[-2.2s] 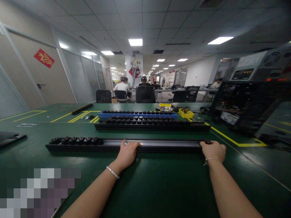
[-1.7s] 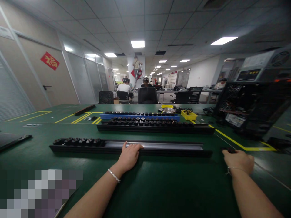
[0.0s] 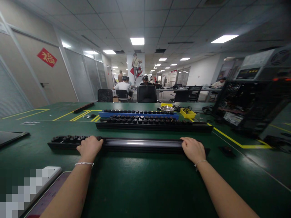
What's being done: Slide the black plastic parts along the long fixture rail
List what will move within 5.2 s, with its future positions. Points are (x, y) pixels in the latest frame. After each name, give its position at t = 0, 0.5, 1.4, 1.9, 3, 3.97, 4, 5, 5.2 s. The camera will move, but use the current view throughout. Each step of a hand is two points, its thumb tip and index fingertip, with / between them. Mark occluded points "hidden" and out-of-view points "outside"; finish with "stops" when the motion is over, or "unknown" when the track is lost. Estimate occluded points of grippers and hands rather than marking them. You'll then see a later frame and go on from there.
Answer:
small black plastic part: (100, 139) (103, 139) (107, 139) (109, 139) (111, 139) (114, 140) (114, 140) (117, 140) (117, 140)
left hand: (102, 139)/(95, 141) (105, 139)/(100, 142) (109, 139)/(104, 142) (112, 140)/(107, 143) (113, 140)/(108, 141) (116, 139)/(111, 141) (116, 139)/(111, 141) (119, 139)/(114, 140) (120, 139)/(114, 140)

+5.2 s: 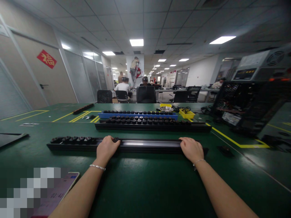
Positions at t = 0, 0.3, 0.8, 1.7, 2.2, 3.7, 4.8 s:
small black plastic part: (116, 140) (116, 141) (117, 141) (118, 141) (119, 141) (124, 141) (127, 141)
left hand: (119, 140)/(114, 141) (119, 140)/(114, 141) (120, 140)/(114, 141) (121, 140)/(116, 142) (122, 140)/(117, 141) (126, 142)/(121, 142) (128, 143)/(124, 142)

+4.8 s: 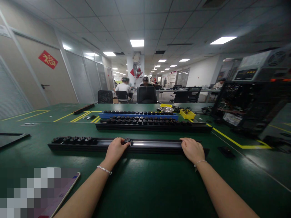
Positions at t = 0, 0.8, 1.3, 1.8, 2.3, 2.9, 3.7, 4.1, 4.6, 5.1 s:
small black plastic part: (128, 142) (130, 142) (132, 141) (133, 142) (134, 142) (134, 142) (137, 143) (139, 143) stops
left hand: (129, 143)/(125, 143) (129, 143)/(127, 142) (131, 144)/(129, 141) (132, 145)/(131, 142) (133, 146)/(132, 142) (132, 147)/(130, 142) (132, 147)/(130, 147) (132, 149)/(132, 147) (134, 152)/(135, 146) (134, 152)/(135, 145)

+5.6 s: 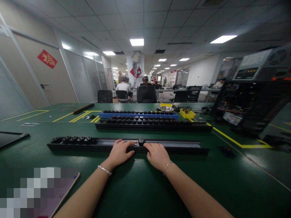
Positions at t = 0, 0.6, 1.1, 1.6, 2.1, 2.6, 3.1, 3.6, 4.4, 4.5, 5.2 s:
small black plastic part: (141, 142) (144, 142) (146, 142) (147, 142) (149, 142) (152, 142) (155, 142) (157, 142) (161, 142) (162, 142) (165, 142)
right hand: (149, 152)/(143, 146) (151, 152)/(146, 146) (152, 151)/(147, 146) (153, 151)/(148, 146) (154, 149)/(151, 147) (154, 147)/(154, 148) (155, 143)/(156, 140) (157, 143)/(158, 142) (161, 142)/(163, 143) (161, 142)/(164, 142) (163, 142)/(166, 142)

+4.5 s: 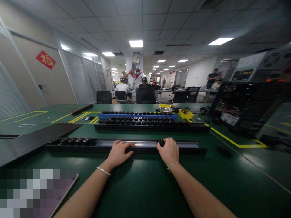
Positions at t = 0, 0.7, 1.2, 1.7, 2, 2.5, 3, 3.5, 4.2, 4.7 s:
small black plastic part: (161, 142) (163, 143) (166, 142) (169, 142) (170, 142) (173, 142) (175, 142) (177, 142) (182, 141) (184, 141)
right hand: (160, 142)/(162, 143) (162, 142)/(165, 142) (164, 142)/(167, 143) (167, 142)/(170, 142) (168, 142)/(172, 142) (171, 142)/(175, 142) (172, 142)/(176, 142) (173, 141)/(178, 141) (177, 141)/(183, 142) (179, 141)/(185, 141)

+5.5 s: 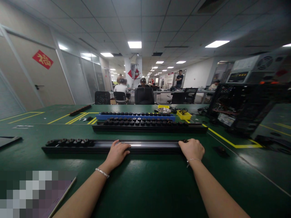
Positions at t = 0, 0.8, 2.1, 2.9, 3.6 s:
small black plastic part: (186, 142) (189, 142) (200, 142) (211, 145) (208, 142)
right hand: (181, 141)/(187, 143) (184, 142)/(192, 143) (194, 141)/(199, 143) (204, 144)/(210, 146) (202, 141)/(208, 140)

